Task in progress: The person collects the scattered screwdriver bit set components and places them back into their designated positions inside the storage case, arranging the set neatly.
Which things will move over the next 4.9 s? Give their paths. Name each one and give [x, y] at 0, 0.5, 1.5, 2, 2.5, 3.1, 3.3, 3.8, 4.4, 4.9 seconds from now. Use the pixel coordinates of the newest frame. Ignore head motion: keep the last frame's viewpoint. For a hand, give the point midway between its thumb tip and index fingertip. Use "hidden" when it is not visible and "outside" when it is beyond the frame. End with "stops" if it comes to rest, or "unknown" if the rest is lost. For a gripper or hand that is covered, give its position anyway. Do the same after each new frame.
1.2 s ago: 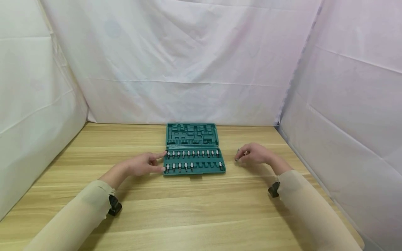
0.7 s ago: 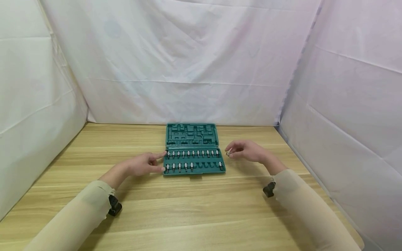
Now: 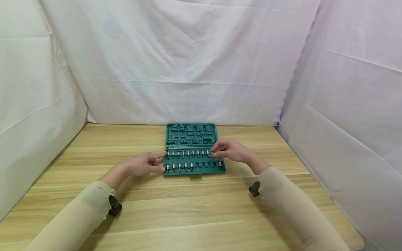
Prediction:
silver screwdriver bit socket: [212, 154] [204, 157] [198, 165] stops
right hand: [213, 154] [204, 158] [197, 164] [196, 163] [196, 163] [199, 162] [207, 156] [233, 154] [240, 159] [238, 159]

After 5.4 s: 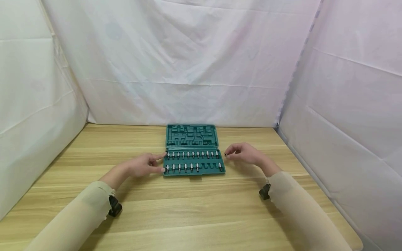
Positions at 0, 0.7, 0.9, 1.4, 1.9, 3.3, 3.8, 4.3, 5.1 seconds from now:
silver screwdriver bit socket: [227, 155] [212, 156] [209, 157] [203, 161] [203, 164] stops
right hand: [227, 157] [213, 156] [209, 158] [204, 162] [203, 164] [199, 163] [199, 163] [199, 162] [225, 148]

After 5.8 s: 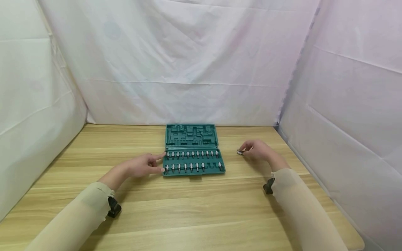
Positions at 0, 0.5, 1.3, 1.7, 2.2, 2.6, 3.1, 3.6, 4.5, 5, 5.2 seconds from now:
silver screwdriver bit socket: [240, 153] [240, 153] [235, 153] [231, 150] [223, 150] [220, 151] [219, 152] [215, 153] [210, 161] [209, 165] [208, 165]
right hand: [243, 154] [242, 156] [237, 154] [231, 150] [223, 150] [220, 151] [219, 152] [215, 153] [210, 162] [209, 166] [209, 166]

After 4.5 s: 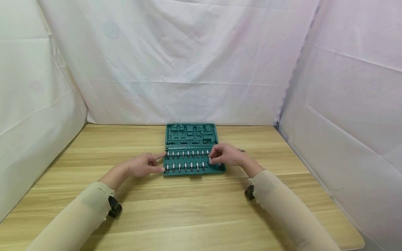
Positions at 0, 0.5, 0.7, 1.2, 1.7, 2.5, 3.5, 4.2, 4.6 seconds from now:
right hand: [210, 161] [209, 165] [210, 165] [206, 162] [205, 162] [206, 162] [235, 145] [240, 151] [238, 150]

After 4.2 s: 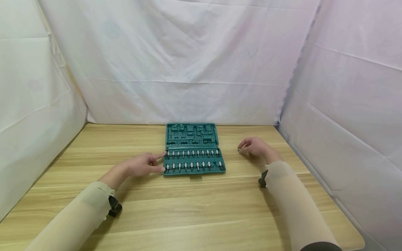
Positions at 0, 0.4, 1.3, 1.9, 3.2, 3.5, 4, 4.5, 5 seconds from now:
silver screwdriver bit socket: [241, 149] [238, 149] [228, 149] [222, 153] [215, 160] [215, 164] stops
right hand: [240, 151] [239, 150] [228, 149] [222, 153] [215, 161] [215, 163] [213, 160] stops

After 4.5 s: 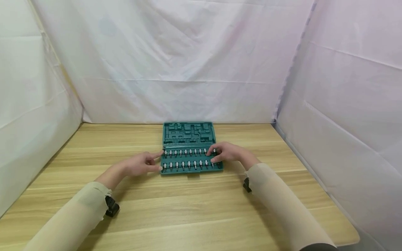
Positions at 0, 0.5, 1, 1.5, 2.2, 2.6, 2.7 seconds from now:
right hand: [209, 159] [209, 160] [209, 160] [213, 148] [219, 122] stops

